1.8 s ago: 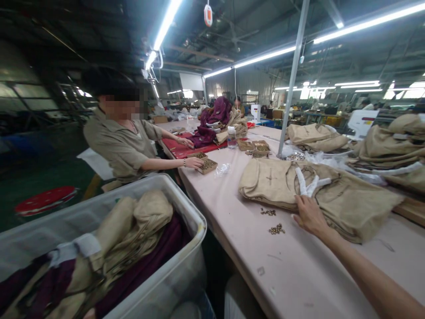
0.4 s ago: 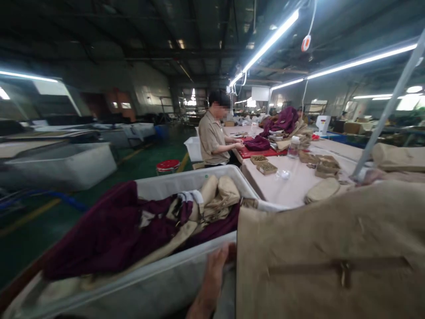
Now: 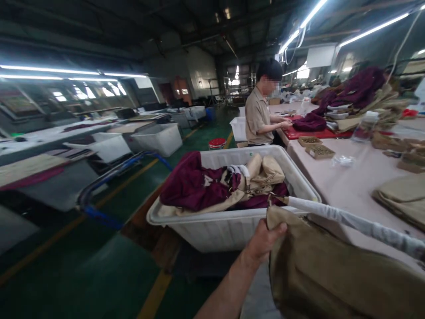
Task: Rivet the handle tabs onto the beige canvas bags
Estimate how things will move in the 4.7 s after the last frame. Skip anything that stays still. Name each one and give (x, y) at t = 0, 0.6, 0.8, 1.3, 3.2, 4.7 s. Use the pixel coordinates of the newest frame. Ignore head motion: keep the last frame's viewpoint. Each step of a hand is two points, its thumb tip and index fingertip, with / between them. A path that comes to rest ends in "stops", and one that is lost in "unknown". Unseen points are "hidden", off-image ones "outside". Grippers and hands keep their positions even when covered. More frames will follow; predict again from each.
beige canvas bag with white-wrapped handle: (339, 275) (329, 301) (337, 311) (335, 317) hidden (314, 309)
left hand: (288, 227)/(289, 223) (300, 251)/(293, 253) (303, 263)/(292, 263) (302, 256)/(305, 240) unknown

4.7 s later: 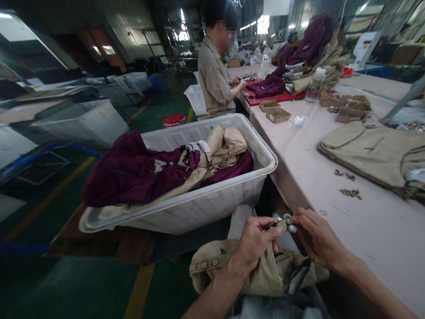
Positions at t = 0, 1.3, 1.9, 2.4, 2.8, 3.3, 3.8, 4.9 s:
beige canvas bag with white-wrapped handle: (262, 270) (268, 268) (255, 258) (260, 251) (263, 264) (263, 274) (269, 268) (263, 281)
left hand: (288, 233)/(287, 234) (288, 237)/(294, 233) (285, 226)/(286, 223) (288, 222)/(288, 220) (294, 232)/(294, 227) (293, 242)/(294, 233) (271, 239)/(283, 235) (284, 252)/(282, 243)
right hand: (298, 232)/(290, 230) (296, 232)/(291, 232) (368, 195)/(367, 190) (358, 195)/(358, 194) (360, 202)/(365, 205) (361, 204)/(365, 205) unknown

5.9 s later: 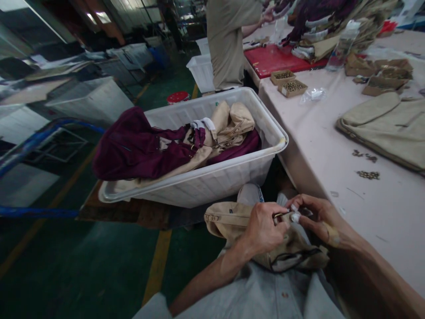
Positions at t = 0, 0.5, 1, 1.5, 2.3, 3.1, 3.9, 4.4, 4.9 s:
beige canvas bag with white-wrapped handle: (269, 241) (270, 238) (272, 236) (266, 224) (255, 224) (279, 227) (268, 210) (258, 210) (247, 216)
left hand: (287, 226)/(292, 221) (285, 224)/(289, 215) (274, 213)/(275, 201) (228, 184)/(221, 179) (270, 180)/(272, 180) (304, 212)/(305, 206) (302, 201)/(295, 201) (290, 209)/(283, 202) (289, 213)/(286, 207)
right hand: (295, 218)/(297, 215) (294, 219)/(294, 213) (307, 220)/(300, 207) (306, 218)/(301, 215) (289, 203)/(293, 188) (318, 212)/(312, 224) (378, 172)/(373, 168) (347, 146)/(355, 149) (346, 159)/(352, 160)

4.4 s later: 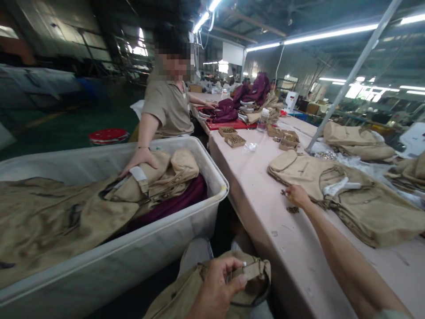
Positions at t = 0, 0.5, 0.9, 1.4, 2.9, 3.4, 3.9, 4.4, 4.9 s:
beige canvas bag with white-wrapped handle: (212, 291) (198, 306) (202, 309) outside hidden hidden (185, 318) (209, 315) (214, 297)
left hand: (246, 277)/(240, 267) (247, 282)/(243, 274) (252, 288)/(252, 281) (251, 291)/(250, 283) unknown
right hand: (283, 192)/(289, 194) (286, 203)/(289, 203) (295, 206)/(293, 202) (276, 223)/(276, 215) unknown

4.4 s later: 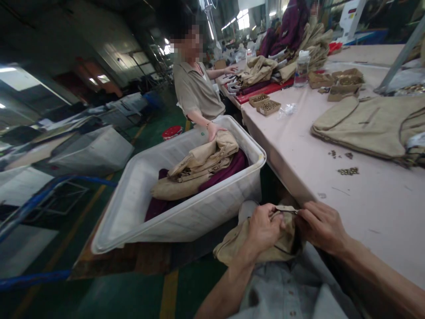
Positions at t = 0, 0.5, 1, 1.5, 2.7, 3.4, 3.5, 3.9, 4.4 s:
beige canvas bag with white-wrapped handle: (252, 241) (253, 230) (251, 223) (259, 219) (250, 242) (253, 242) (253, 240) (251, 241) (246, 246)
left hand: (283, 219)/(284, 215) (292, 214)/(292, 218) (291, 217)/(292, 223) (286, 218)/(289, 217) (300, 236)/(304, 231) (304, 239)/(296, 229) (301, 238)/(295, 228) (299, 236)/(293, 225) (302, 237)/(288, 223)
right hand: (299, 217)/(300, 221) (317, 198)/(313, 194) (342, 167)/(342, 167) (339, 167)/(338, 171) (307, 228)/(309, 227) (308, 234)/(305, 229) (307, 233)/(305, 229) (306, 232)/(302, 226) (311, 245)/(308, 244)

